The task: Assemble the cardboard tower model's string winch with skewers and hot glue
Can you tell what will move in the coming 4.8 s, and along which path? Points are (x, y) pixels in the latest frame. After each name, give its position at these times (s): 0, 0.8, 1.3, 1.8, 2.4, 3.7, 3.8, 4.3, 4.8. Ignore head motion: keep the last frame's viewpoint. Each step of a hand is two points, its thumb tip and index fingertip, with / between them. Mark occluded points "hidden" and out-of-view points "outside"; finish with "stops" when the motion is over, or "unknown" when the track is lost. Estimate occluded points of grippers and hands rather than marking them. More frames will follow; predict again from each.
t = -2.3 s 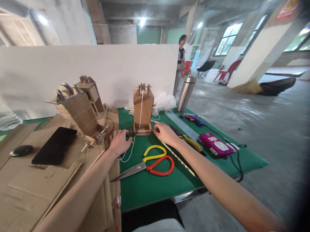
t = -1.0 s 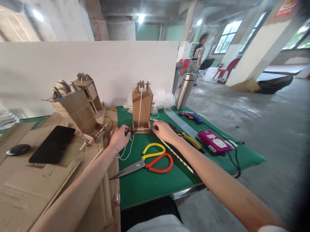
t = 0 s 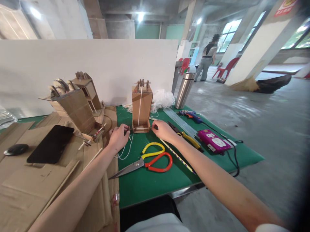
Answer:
right hand: (153, 128)/(152, 129) (153, 128)/(152, 129) (152, 128)/(152, 129) (152, 128)/(152, 129) (150, 130)/(148, 121) stops

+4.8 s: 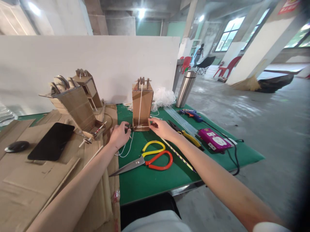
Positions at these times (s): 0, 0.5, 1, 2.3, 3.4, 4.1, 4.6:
right hand: (150, 126)/(147, 120) (151, 127)/(147, 120) (153, 127)/(152, 126) (153, 126)/(152, 128) (153, 127)/(152, 128) (153, 127)/(152, 128) (151, 128)/(147, 119)

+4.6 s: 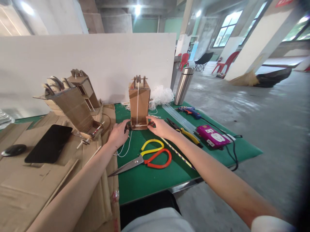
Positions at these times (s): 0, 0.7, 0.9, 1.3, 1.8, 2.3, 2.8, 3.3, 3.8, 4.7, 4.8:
left hand: (128, 130)/(130, 121) (128, 130)/(131, 121) (128, 129)/(131, 121) (127, 129)/(131, 121) (127, 129)/(131, 121) (127, 129)/(131, 122) (128, 130)/(130, 121) (128, 131)/(127, 126) stops
right hand: (149, 127)/(145, 118) (148, 125)/(145, 119) (148, 125)/(145, 119) (148, 125)/(145, 119) (148, 125)/(145, 119) (148, 126)/(145, 119) (157, 124)/(150, 120) (153, 126)/(152, 126) stops

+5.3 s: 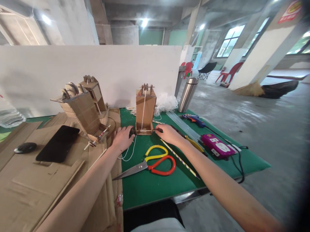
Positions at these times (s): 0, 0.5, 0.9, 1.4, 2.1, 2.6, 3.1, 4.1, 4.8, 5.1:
left hand: (133, 134)/(133, 128) (133, 134)/(133, 129) (132, 134)/(134, 126) (132, 134)/(133, 129) (128, 133)/(131, 127) (125, 133)/(128, 126) (127, 135)/(128, 128) (132, 134)/(134, 130) (134, 133)/(134, 133) (134, 134)/(134, 134)

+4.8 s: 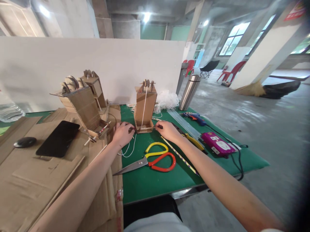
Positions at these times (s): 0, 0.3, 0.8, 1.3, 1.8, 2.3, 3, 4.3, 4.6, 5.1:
right hand: (157, 128)/(155, 129) (157, 128)/(156, 129) (154, 128)/(151, 123) stops

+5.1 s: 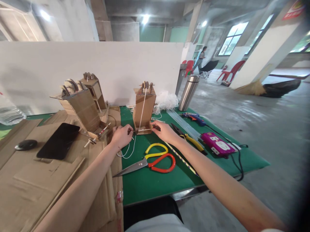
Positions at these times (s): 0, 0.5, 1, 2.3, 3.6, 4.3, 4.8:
left hand: (132, 131)/(133, 132) (133, 132)/(135, 128) (133, 133)/(138, 127) (133, 132)/(134, 128) (136, 132)/(132, 132) (135, 135)/(134, 134) (134, 135)/(134, 136)

